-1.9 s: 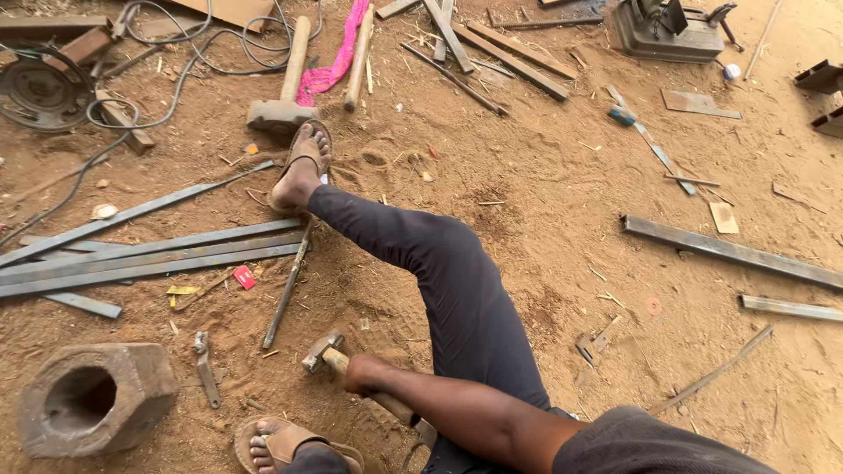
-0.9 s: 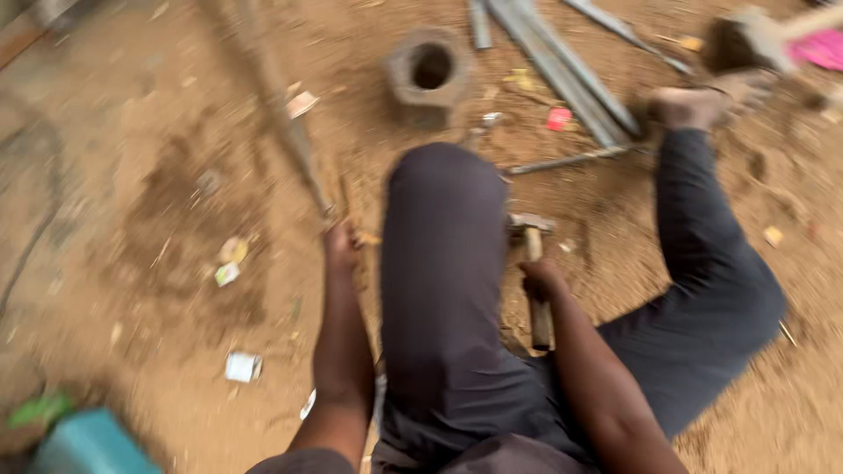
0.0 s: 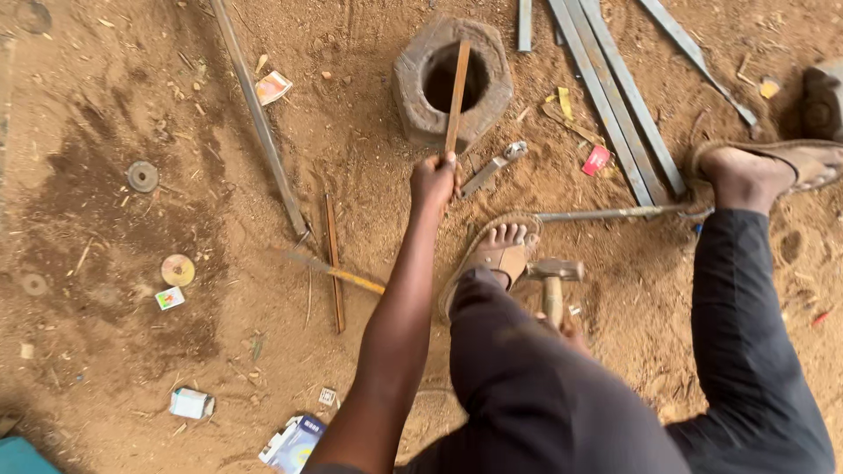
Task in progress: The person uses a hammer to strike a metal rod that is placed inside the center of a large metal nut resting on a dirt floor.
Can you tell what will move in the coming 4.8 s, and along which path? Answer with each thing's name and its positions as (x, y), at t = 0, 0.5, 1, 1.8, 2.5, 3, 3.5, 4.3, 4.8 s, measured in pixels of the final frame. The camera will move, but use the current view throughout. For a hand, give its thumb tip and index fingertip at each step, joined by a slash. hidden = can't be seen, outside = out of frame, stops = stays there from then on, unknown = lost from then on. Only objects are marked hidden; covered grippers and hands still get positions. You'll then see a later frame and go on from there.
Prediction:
ball-peen hammer with wooden handle: (553, 300) (594, 155) (525, 77) (506, 86) (521, 124) (524, 153) (602, 83) (522, 103) (529, 148)
rusty flat metal rod: (456, 112) (461, 101) (459, 106) (452, 115) (458, 119) (466, 115) (477, 116) (481, 128) (484, 117)
left hand: (452, 155)/(460, 170) (454, 149)/(468, 171) (454, 152)/(466, 178) (454, 160)/(465, 170) (458, 134)/(469, 150) (469, 125)/(482, 137) (470, 151)/(471, 177) (483, 172)/(473, 178) (485, 117)/(492, 135)
right hand: (554, 296)/(557, 302) (545, 157)/(549, 176) (502, 94)/(516, 93) (495, 101)/(511, 97) (509, 134)/(522, 135) (513, 167)/(527, 167) (570, 100)/(598, 76) (510, 110)/(523, 114) (517, 159)/(533, 156)

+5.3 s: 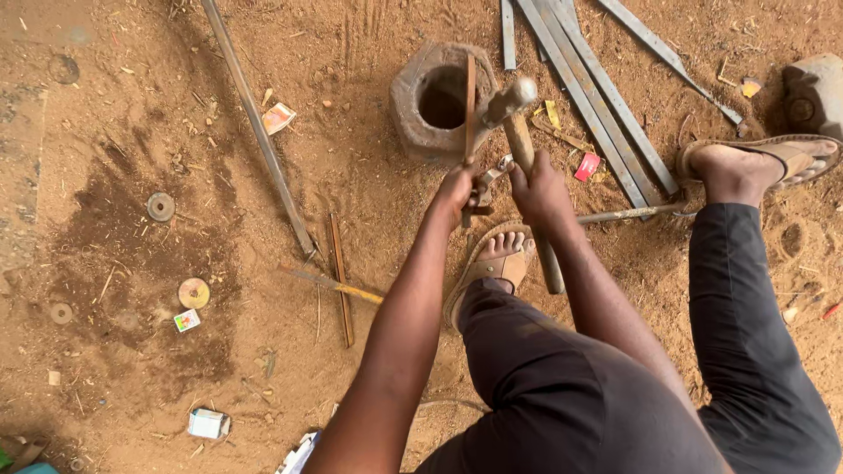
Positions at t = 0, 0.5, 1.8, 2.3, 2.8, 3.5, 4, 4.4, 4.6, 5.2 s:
ball-peen hammer with wooden handle: (524, 158) (555, 88) (521, 141) (509, 95) (523, 151) (526, 151) (532, 141) (512, 86) (519, 104) (527, 144)
rusty flat metal rod: (469, 136) (466, 124) (465, 135) (462, 131) (483, 103) (483, 101) (472, 113) (471, 121) (466, 138) (483, 115)
left hand: (471, 166)/(481, 169) (452, 158)/(456, 168) (468, 156)/(477, 164) (461, 159)/(465, 168) (480, 101)/(492, 113) (479, 91)/(495, 107) (464, 149)/(469, 157) (465, 154)/(473, 170) (465, 154)/(472, 175) (477, 117)/(491, 135)
right hand: (515, 170)/(531, 170) (537, 111)/(552, 101) (510, 151)/(522, 159) (497, 95)/(510, 105) (513, 161)/(529, 160) (518, 162)/(532, 164) (522, 148)/(531, 156) (505, 87)/(520, 81) (509, 109)/(520, 113) (518, 155)/(532, 156)

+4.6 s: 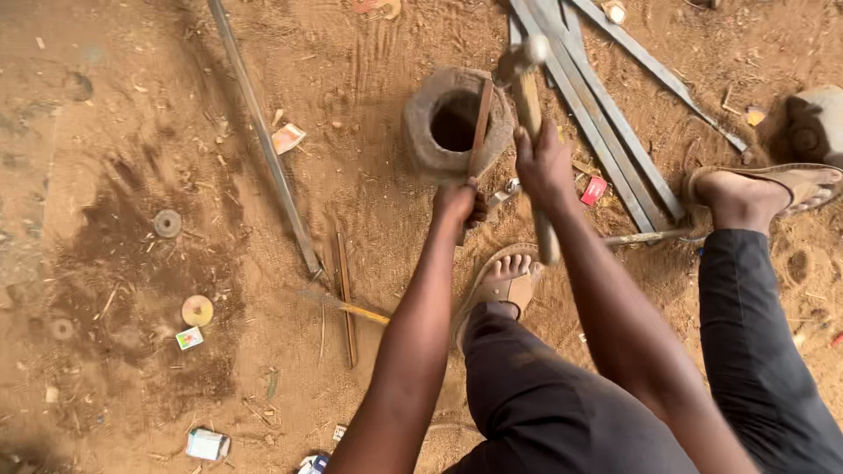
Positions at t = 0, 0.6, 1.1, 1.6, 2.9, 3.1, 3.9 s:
ball-peen hammer with wooden handle: (532, 125) (539, 166) (555, 159) (538, 130) (546, 177) (546, 176) (507, 113)
rusty flat metal rod: (476, 155) (495, 135) (488, 146) (488, 148) (510, 131) (511, 128) (459, 137)
left hand: (474, 171)/(481, 193) (489, 137)/(503, 156) (482, 176)/(492, 204) (478, 163)/(489, 190) (498, 116)/(518, 144) (497, 113)/(520, 144) (457, 181)/(463, 198)
right hand: (522, 129)/(533, 133) (530, 177)/(544, 178) (546, 165)/(552, 171) (528, 141)/(543, 138) (534, 183)/(553, 187) (535, 185)/(550, 187) (495, 122)/(509, 117)

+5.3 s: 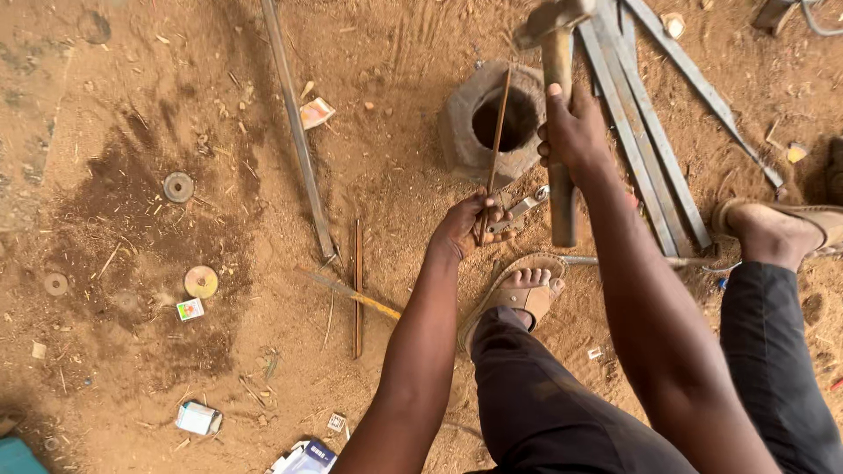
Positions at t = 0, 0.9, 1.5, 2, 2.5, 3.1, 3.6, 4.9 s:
ball-peen hammer with wooden handle: (560, 99) (595, 134) (552, 108) (610, 308) (606, 309) (604, 306) (635, 197) (578, 186)
rusty flat metal rod: (497, 151) (502, 147) (491, 154) (507, 175) (522, 166) (512, 163) (514, 195) (512, 201)
left hand: (489, 191)/(488, 205) (496, 185)/(493, 191) (484, 178)/(493, 199) (503, 182)/(498, 175) (476, 161)/(475, 157) (488, 205)/(487, 209) (486, 243)/(488, 248) (501, 230)/(494, 260)
right hand: (552, 93)/(550, 108) (585, 137)/(592, 151) (541, 106)/(548, 116) (598, 302)/(605, 315) (596, 306)/(605, 311) (596, 303)/(601, 312) (610, 217)/(632, 196) (567, 179)/(577, 186)

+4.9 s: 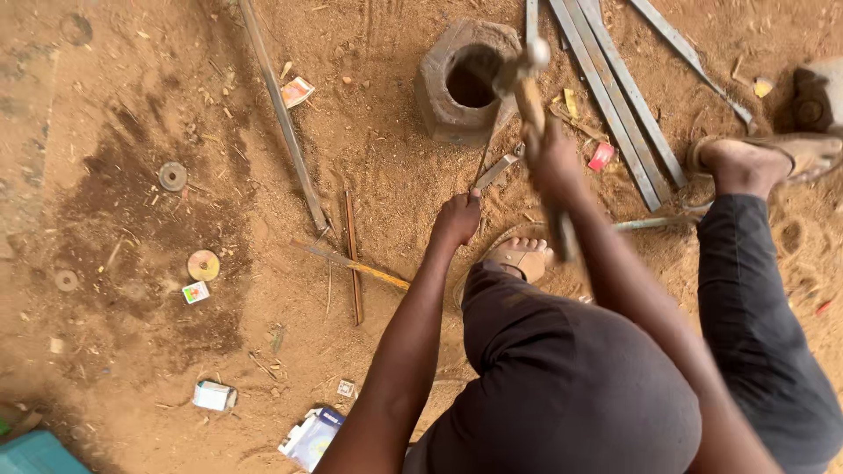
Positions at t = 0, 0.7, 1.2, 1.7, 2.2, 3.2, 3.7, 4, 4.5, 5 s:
ball-peen hammer with wooden handle: (539, 132) (537, 109) (547, 151) (536, 183) (542, 177) (514, 71) (512, 54) (550, 121) (562, 199) (561, 199)
rusty flat metal rod: (483, 161) (477, 156) (476, 143) (477, 99) (479, 108) (466, 94) (463, 88) (464, 79) (469, 94) (476, 82)
left hand: (475, 189)/(473, 220) (464, 190)/(469, 208) (471, 159)/(482, 176) (472, 85)/(481, 103) (473, 98)/(484, 111) (460, 122)/(464, 133) (468, 123)/(468, 131) (444, 88)/(445, 51) (453, 99)/(473, 78) (443, 103)/(443, 91)
right hand: (527, 125)/(538, 133) (531, 111)/(536, 122) (540, 158)/(543, 164) (530, 181)/(543, 185) (531, 175)/(546, 182) (508, 85)/(519, 74) (505, 66)/(517, 72) (537, 125)/(554, 125) (553, 203)/(568, 199) (553, 201)/(565, 204)

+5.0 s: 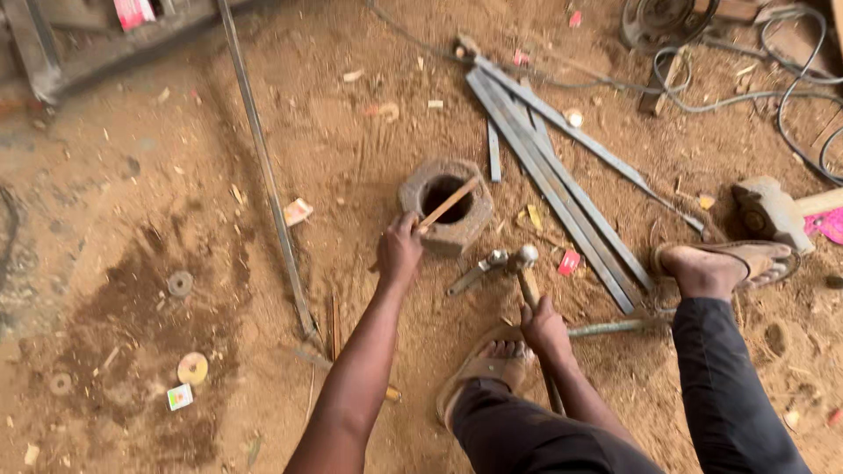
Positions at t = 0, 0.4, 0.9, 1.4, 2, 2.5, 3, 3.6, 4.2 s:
ball-peen hammer with wooden handle: (533, 303) (533, 301) (533, 297) (531, 297) (491, 210) (488, 188) (509, 177) (503, 211) (477, 191)
rusty flat metal rod: (441, 211) (449, 220) (456, 196) (457, 201) (448, 213) (446, 214) (450, 211) (431, 218) (417, 204)
left hand: (416, 229)/(415, 219) (450, 224)/(465, 229) (449, 196)/(468, 211) (453, 197)/(470, 209) (451, 251)/(458, 262) (457, 239)/(459, 254) (459, 243)/(463, 249) (414, 243)/(410, 242) (397, 228)/(398, 234)
right hand: (526, 306)/(539, 308) (524, 305)/(539, 308) (526, 305)/(540, 307) (525, 304)/(538, 309) (484, 223)/(494, 217) (481, 198)/(486, 203) (500, 191)/(508, 190) (496, 222)/(503, 222) (469, 203)/(478, 197)

